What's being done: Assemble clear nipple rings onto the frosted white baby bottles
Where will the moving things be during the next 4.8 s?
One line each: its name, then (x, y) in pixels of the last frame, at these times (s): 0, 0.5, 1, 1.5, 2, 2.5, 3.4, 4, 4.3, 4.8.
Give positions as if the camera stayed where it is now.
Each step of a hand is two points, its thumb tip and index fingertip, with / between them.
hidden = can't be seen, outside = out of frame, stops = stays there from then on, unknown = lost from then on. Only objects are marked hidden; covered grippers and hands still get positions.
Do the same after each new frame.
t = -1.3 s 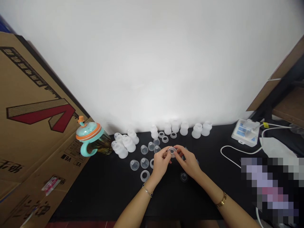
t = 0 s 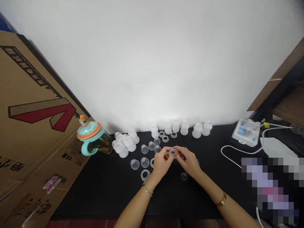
right hand: (176, 152)/(173, 149) (175, 152)/(173, 149) (176, 152)/(173, 148) (176, 152)/(173, 149) (176, 152)/(174, 149) (176, 152)/(173, 150) (176, 152)/(174, 152) (176, 153)/(174, 152) (175, 152)/(175, 152) (175, 152)/(178, 155)

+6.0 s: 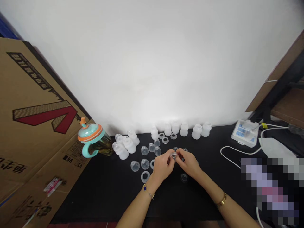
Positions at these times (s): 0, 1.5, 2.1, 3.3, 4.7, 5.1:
clear nipple ring: (174, 156) (171, 155) (172, 157) (174, 154) (180, 148) (183, 147)
left hand: (172, 157)/(175, 153) (171, 152)/(171, 159) (175, 155)/(175, 160) (175, 155)/(176, 150) (181, 161)/(176, 154) (187, 179)/(185, 171)
right hand: (175, 155)/(177, 158) (172, 159)/(173, 159) (177, 156)/(175, 155) (178, 154)/(175, 150) (184, 145)/(184, 146) (185, 143)/(183, 143)

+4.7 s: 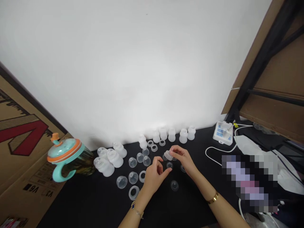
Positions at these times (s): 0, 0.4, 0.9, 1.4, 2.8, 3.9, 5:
clear nipple ring: (168, 155) (170, 153) (172, 151) (172, 150) (167, 162) (170, 161) (164, 163)
clear silicone nipple: (174, 186) (175, 185) (172, 175) (169, 174) (164, 164) (169, 164) (164, 164)
left hand: (170, 168)/(165, 162) (177, 187)/(174, 179) (171, 174)/(172, 174) (170, 173)/(169, 173) (162, 162)/(164, 160) (167, 166)/(168, 160) (167, 165)/(167, 160)
right hand: (171, 152)/(171, 153) (173, 149)/(171, 149) (175, 147)/(172, 147) (175, 146)/(173, 145) (169, 155)/(166, 152) (170, 153)/(169, 150) (164, 162)/(164, 164)

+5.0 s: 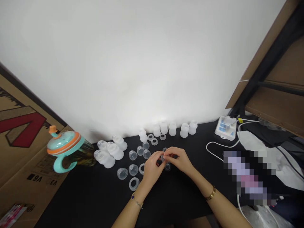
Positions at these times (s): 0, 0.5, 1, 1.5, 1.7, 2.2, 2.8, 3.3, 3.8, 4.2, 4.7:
left hand: (167, 159)/(167, 154) (163, 155)/(162, 155) (160, 154)/(161, 156) (161, 155)/(161, 155) (161, 156)/(161, 151) (161, 156)/(163, 152) (162, 157)/(159, 157) (163, 157)/(162, 156) (162, 155)/(162, 152) stops
right hand: (164, 157)/(164, 158) (164, 155)/(164, 148) (164, 157)/(160, 150) (164, 159)/(159, 152) (163, 159)/(159, 151) (165, 154)/(158, 157) (182, 137)/(182, 130) (180, 138)/(180, 131) (179, 140)/(180, 132) (179, 140)/(180, 132) (182, 137)/(182, 134)

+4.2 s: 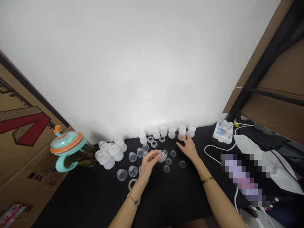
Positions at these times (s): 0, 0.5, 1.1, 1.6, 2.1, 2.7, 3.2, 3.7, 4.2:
clear nipple ring: (162, 156) (162, 157) (162, 157) (162, 157) (160, 157) (161, 157) (160, 156) (159, 155) (156, 153)
clear silicone nipple: (162, 156) (162, 156) (162, 157) (162, 156) (159, 156) hidden hidden hidden (155, 152)
frosted white baby bottle: (182, 133) (180, 133) (180, 135) (179, 140) (168, 148) (166, 152) (164, 152) (163, 151) (166, 152)
left hand: (161, 155)/(162, 152) (160, 154)/(161, 152) (160, 155)/(161, 153) (160, 155)/(161, 152) (157, 153)/(161, 152) (161, 156)/(164, 155) (161, 156)/(164, 155) (159, 154)/(162, 153) (152, 150)/(156, 150)
right hand: (178, 142)/(179, 135) (181, 139)/(180, 137) (182, 139)/(179, 133) (182, 140)/(179, 137) (178, 144)/(177, 141) (173, 146)/(175, 139) (166, 152)/(169, 138) (164, 153)/(163, 146) (165, 153)/(165, 143)

